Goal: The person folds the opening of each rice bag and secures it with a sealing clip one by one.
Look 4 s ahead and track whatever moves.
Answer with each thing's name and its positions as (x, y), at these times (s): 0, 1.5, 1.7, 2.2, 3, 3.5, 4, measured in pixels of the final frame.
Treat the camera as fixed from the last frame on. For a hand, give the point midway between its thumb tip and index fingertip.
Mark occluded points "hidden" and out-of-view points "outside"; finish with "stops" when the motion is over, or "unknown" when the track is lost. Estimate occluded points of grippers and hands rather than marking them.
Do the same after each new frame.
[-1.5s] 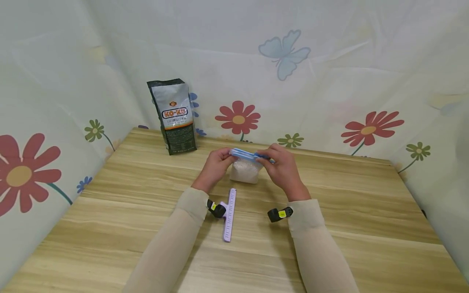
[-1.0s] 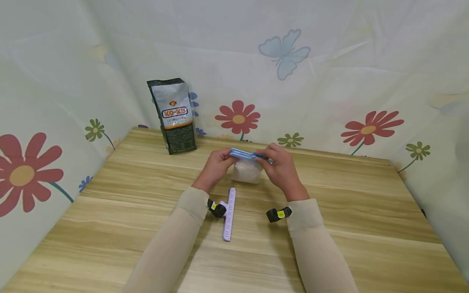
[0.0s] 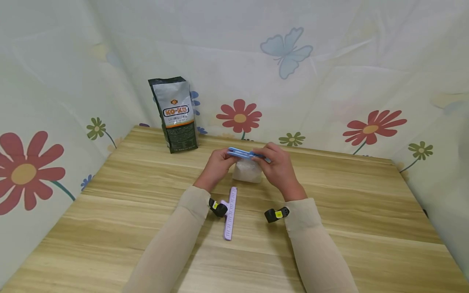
blue sealing clip: (248, 154) (251, 153) (252, 152) (252, 152) (253, 151) (259, 145) (272, 140)
small clear bag of rice: (248, 169) (248, 169) (248, 169) (249, 169) (249, 168) (256, 164) (269, 161)
left hand: (237, 154) (238, 152) (239, 151) (239, 153) (239, 159) (246, 155) (258, 151)
right hand: (247, 156) (251, 151) (254, 152) (257, 160) (252, 167) (259, 162) (274, 156)

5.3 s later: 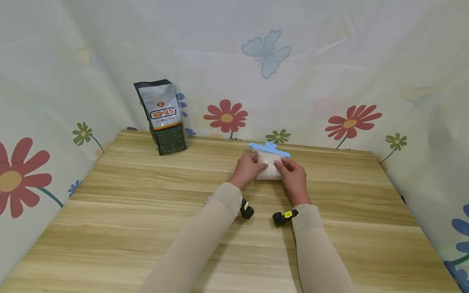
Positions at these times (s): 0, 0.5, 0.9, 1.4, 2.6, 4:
small clear bag of rice: (269, 165) (269, 166) (270, 166) (269, 167) (259, 171) (259, 171)
left hand: (258, 158) (259, 160) (259, 160) (255, 161) (225, 151) (190, 144)
right hand: (272, 160) (271, 160) (272, 161) (273, 160) (249, 155) (211, 141)

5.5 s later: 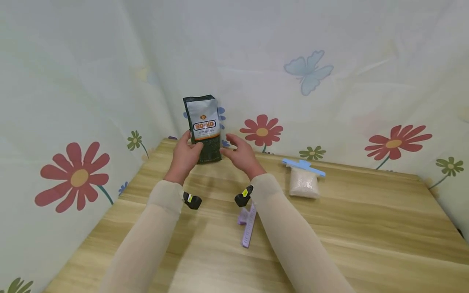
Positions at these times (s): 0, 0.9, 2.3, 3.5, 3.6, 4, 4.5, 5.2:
green and silver KO-KO rice bag: (204, 129) (205, 132) (214, 144) (224, 154) (225, 155) (231, 162) stops
left hand: (192, 135) (193, 135) (201, 134) (209, 127) (210, 128) (215, 134) (219, 131) (219, 128)
right hand: (219, 141) (216, 137) (224, 136) (234, 133) (236, 134) (242, 139) (241, 137) (237, 137)

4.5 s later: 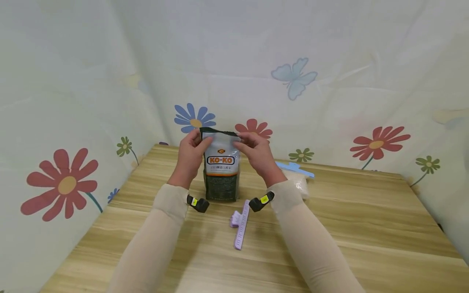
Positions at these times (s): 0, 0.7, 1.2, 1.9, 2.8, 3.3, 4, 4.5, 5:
left hand: (209, 135) (210, 132) (208, 132) (215, 133) (210, 134) (214, 142) stops
right hand: (231, 140) (227, 140) (226, 143) (224, 145) (225, 147) (226, 147) (226, 144) (235, 155) (234, 168)

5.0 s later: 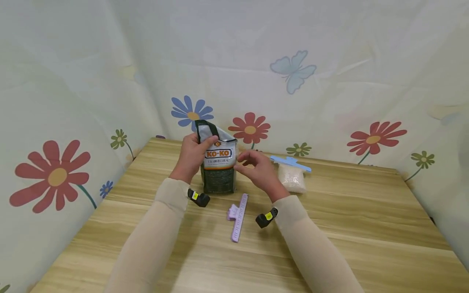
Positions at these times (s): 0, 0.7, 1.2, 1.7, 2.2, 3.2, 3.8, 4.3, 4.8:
purple sealing clip: (239, 216) (239, 216) (239, 216) (239, 216) (238, 217) (233, 217) (235, 213) (237, 202) (238, 195)
right hand: (232, 163) (229, 180) (225, 190) (225, 201) (226, 210) (227, 212) (232, 210) (233, 200) (235, 192)

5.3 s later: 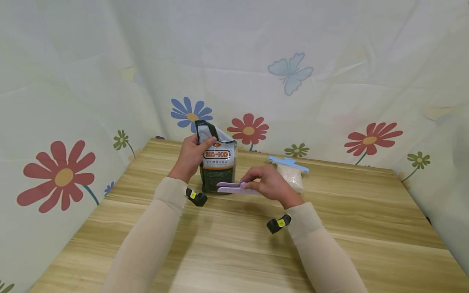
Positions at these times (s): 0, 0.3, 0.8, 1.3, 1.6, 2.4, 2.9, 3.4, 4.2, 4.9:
purple sealing clip: (239, 187) (240, 182) (245, 171) (248, 164) (250, 160) (251, 153) (248, 152) (244, 151) (239, 149) (237, 148)
right hand: (237, 184) (238, 179) (243, 169) (248, 162) (250, 158) (251, 151) (247, 150) (243, 147) (239, 144) (235, 142)

